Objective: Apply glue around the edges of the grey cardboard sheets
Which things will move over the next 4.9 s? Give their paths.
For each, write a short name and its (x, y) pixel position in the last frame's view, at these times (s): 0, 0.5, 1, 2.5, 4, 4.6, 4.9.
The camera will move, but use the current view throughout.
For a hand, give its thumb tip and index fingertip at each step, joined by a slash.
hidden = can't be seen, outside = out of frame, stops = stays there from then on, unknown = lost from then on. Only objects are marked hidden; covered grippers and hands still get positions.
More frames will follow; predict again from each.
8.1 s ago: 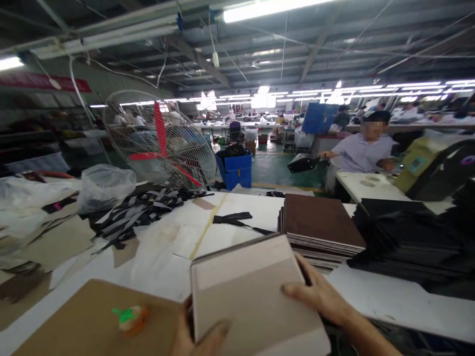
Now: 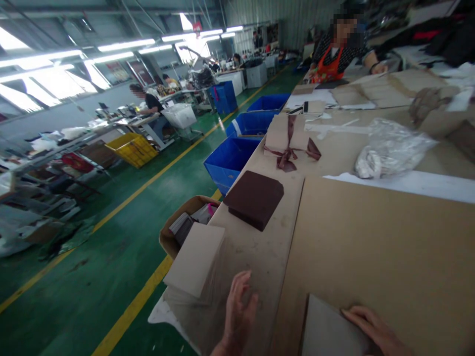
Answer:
thin stack of grey cardboard sheets: hidden (357, 338) outside outside outside outside outside
left hand: (253, 292)/(252, 276) (317, 337)/(315, 299) (316, 335)/(320, 307) outside outside outside outside

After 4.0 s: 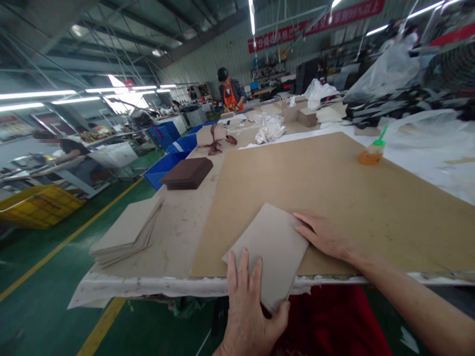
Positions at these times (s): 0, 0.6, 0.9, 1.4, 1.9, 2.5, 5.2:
thin stack of grey cardboard sheets: (269, 252) (279, 243) (280, 244) (282, 246) (283, 247) (280, 244) hidden
left hand: (271, 298)/(260, 260) (253, 279)/(250, 244) (252, 277)/(246, 242) (255, 279)/(249, 241) (257, 279)/(245, 237) (254, 274)/(239, 237) unknown
right hand: (295, 226)/(290, 217) (310, 213)/(302, 204) (299, 209)/(295, 206) (301, 208)/(305, 212) (300, 212)/(298, 212) unknown

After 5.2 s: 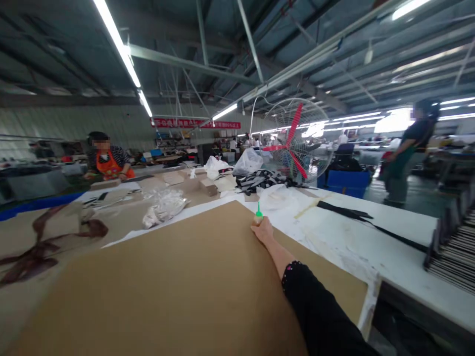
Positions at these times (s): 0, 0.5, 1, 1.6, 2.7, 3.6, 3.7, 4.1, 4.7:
glue bottle with green nozzle: (258, 222) (260, 273) outside hidden hidden hidden hidden hidden outside
right hand: (252, 222)/(256, 219) (248, 300)/(254, 267) outside/(265, 348) outside unknown

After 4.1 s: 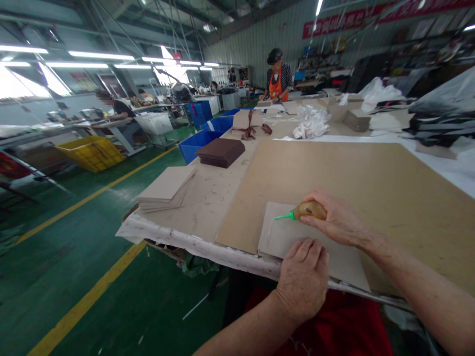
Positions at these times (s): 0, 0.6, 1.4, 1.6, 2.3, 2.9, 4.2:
glue bottle with green nozzle: (309, 212) (307, 199) (361, 202) (379, 205) (415, 234) (406, 225) outside
left hand: (329, 273)/(326, 251) (329, 273)/(326, 251) (326, 271)/(325, 250) (325, 270)/(325, 250) (320, 268)/(326, 250) stops
right hand: (302, 216)/(303, 209) (302, 204)/(305, 197) (351, 207)/(356, 197) (367, 211)/(373, 201) (397, 241)/(401, 227) (389, 229)/(395, 217) (459, 321)/(454, 291)

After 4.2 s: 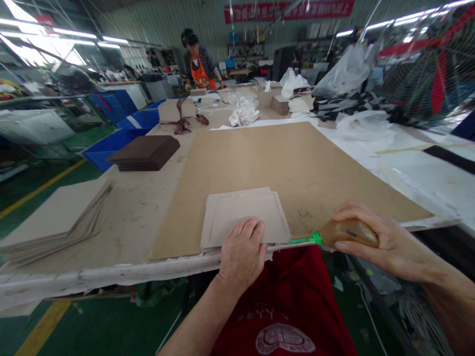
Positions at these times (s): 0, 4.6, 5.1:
glue bottle with green nozzle: (347, 234) hidden (350, 205)
grey cardboard sheet: (245, 218) (211, 134) (211, 134)
left hand: (262, 243)/(264, 225) (232, 274)/(241, 280) (239, 250)/(250, 264)

